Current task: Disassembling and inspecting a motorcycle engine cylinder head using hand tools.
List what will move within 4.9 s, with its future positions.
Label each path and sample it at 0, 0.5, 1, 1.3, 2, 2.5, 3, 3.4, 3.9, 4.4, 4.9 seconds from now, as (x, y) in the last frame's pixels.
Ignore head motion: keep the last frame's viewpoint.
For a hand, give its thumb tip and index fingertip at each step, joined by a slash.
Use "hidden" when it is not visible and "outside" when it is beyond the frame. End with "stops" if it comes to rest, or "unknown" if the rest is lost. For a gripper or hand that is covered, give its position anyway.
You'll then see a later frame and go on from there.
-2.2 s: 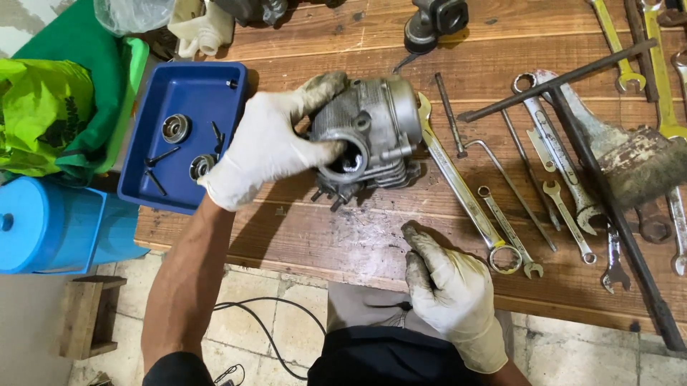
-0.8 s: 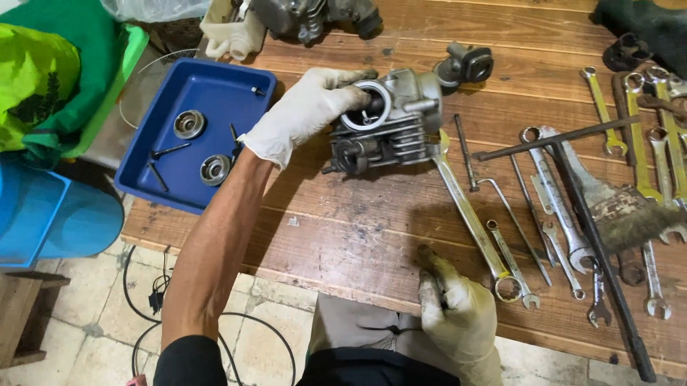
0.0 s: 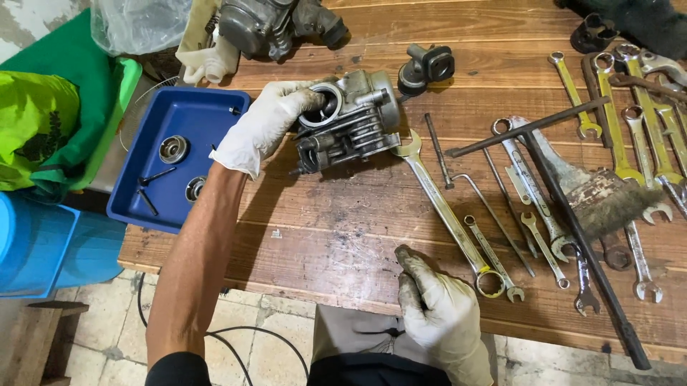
finned metal cylinder head: (347, 123) (348, 118) (348, 127) (345, 128) (335, 124) (345, 138) (341, 124) (337, 118) (335, 117) (334, 120) (316, 127)
left hand: (323, 97)/(324, 110) (321, 94)/(331, 104) (323, 103)/(339, 97) (317, 104)/(334, 93) (309, 98)/(329, 94) (331, 122)/(326, 87) (326, 102)/(327, 78) (315, 85)/(322, 69) (313, 79)/(324, 72) (299, 91)/(323, 75) (274, 88)/(308, 68)
right hand: (408, 280)/(406, 252) (406, 277)/(400, 253) (417, 275)/(421, 242) (360, 195)/(400, 126) (327, 171)/(372, 113) (375, 163)/(390, 132) (377, 146)/(384, 112) (382, 132)/(398, 99) (366, 134)/(405, 88) (357, 161)/(396, 101) (333, 173)/(371, 112)

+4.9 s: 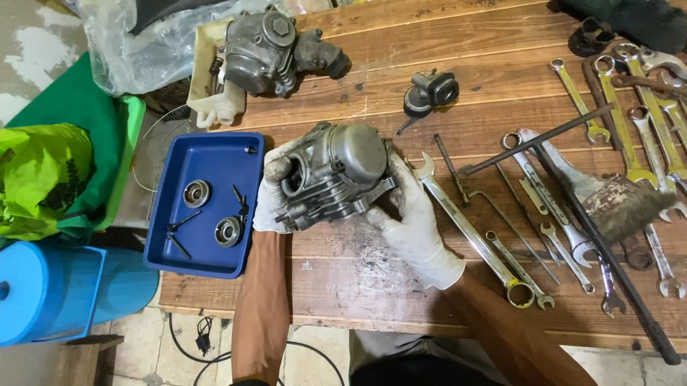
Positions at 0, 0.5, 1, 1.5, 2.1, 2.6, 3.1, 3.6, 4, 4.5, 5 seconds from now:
finned metal cylinder head: (337, 175) (336, 187) (381, 205) (382, 228) (324, 259) (339, 266) (350, 258) (349, 256) (398, 236) (336, 218) (317, 235)
left hand: (299, 153)/(324, 123) (293, 158)/(319, 123) (340, 152)/(371, 143) (364, 191)/(382, 167) (314, 204)/(335, 200) (346, 307)/(296, 237) (346, 301)/(308, 232) (333, 288)/(318, 217) (368, 261)/(376, 195) (292, 224)/(311, 180) (299, 254)/(297, 211)
right hand: (356, 212)/(385, 150) (344, 225)/(371, 152) (370, 239)/(409, 157) (382, 272)/(433, 219) (334, 309)/(344, 264) (359, 299)/(380, 235) (409, 242)/(394, 217) (417, 263)/(403, 229) (448, 271)/(452, 237) (379, 253)/(388, 220) (383, 218)/(378, 196)

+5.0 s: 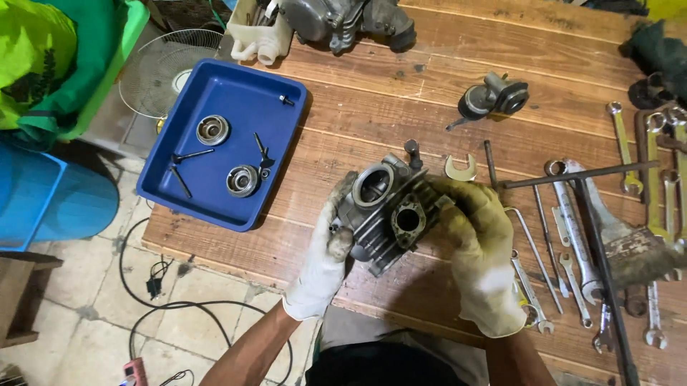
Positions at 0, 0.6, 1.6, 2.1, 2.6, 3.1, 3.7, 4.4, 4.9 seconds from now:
finned metal cylinder head: (386, 211) (384, 194) (390, 222) (394, 211) stops
intake manifold elbow with black flange: (494, 98) (494, 98) (494, 98) (494, 98) (493, 97) (509, 168) (452, 252) (443, 247) (436, 246)
left hand: (358, 226)/(350, 180) (337, 200)/(335, 170) (375, 300)/(374, 278) (370, 257)/(327, 204) (350, 239)/(313, 195) (356, 271)/(313, 224) (457, 353)/(428, 230) (453, 297)/(407, 270) (454, 300)/(402, 242)
right hand: (451, 211)/(447, 187) (415, 172)/(416, 153) (382, 184)/(368, 151) (483, 119)/(506, 82) (499, 101)/(512, 74) (564, 157)/(550, 142) (524, 310)/(503, 220) (510, 322)/(503, 215) (489, 307)/(512, 217)

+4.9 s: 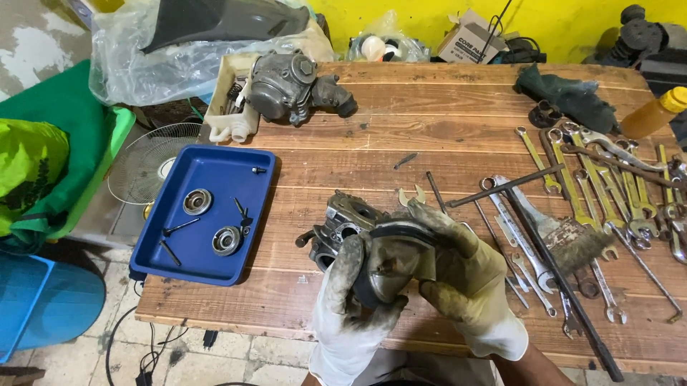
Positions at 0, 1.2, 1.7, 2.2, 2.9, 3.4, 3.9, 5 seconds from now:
intake manifold elbow with black flange: (395, 261) hidden hidden hidden (437, 310) (440, 325) hidden (437, 332)
worn dirty paintbrush: (556, 232) (556, 232) (556, 232) (570, 224) (636, 269) (541, 369) (541, 367) outside
right hand: (424, 287)/(431, 217) (456, 336)/(465, 288) (554, 216)/(562, 201) (549, 212)/(563, 212) (627, 268)/(603, 262) (538, 353)/(531, 315) (502, 358)/(522, 336) outside/(487, 374)

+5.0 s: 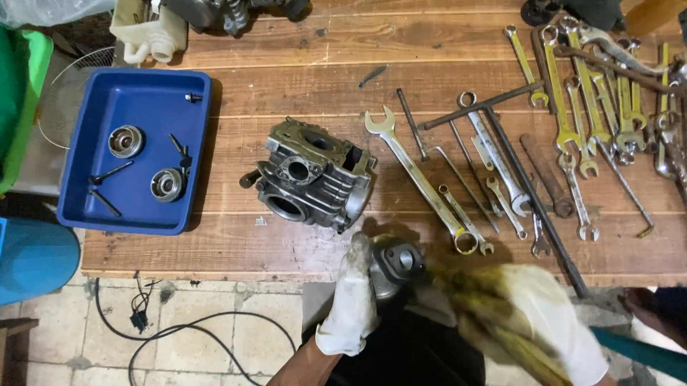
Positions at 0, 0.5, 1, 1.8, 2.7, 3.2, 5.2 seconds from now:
intake manifold elbow with black flange: (395, 268) (396, 267) (391, 277) (394, 257) (395, 277) (394, 272) (397, 247)
worn dirty paintbrush: (499, 327) (533, 292) (487, 290) (524, 235) (490, 224) (437, 252) (513, 274)
left hand: (359, 238)/(391, 221) (362, 230)/(409, 236) (360, 249)/(368, 238) (415, 290)/(402, 234) (417, 325)/(389, 205) (416, 325)/(382, 195) (380, 218)/(411, 219)
right hand: (459, 316)/(451, 300) (621, 340)/(620, 336) (454, 287)/(452, 256) (499, 251)/(510, 218) (463, 216)/(412, 212) (441, 265)/(430, 247) (487, 272)/(494, 252)

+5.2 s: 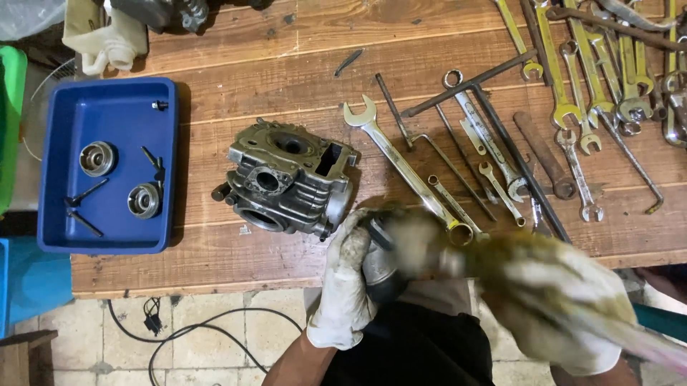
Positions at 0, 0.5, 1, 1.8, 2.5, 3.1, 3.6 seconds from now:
intake manifold elbow with black flange: (382, 261) (377, 251) (387, 244) (390, 225) (399, 229) (394, 231) (411, 253)
worn dirty paintbrush: (510, 284) (504, 275) (515, 279) (520, 272) (523, 265) (470, 283) (502, 264)
left hand: (361, 232)/(398, 226) (347, 218)/(391, 203) (360, 210)/(384, 210) (363, 197)/(398, 192) (346, 218)/(386, 173) (349, 226)/(387, 185) (394, 245)/(390, 201)
right hand: (482, 280)/(488, 260) (476, 276)/(473, 256) (495, 279)/(502, 264) (535, 265)/(528, 265) (507, 297)/(499, 264) (450, 291)/(438, 277) (487, 281)/(484, 246)

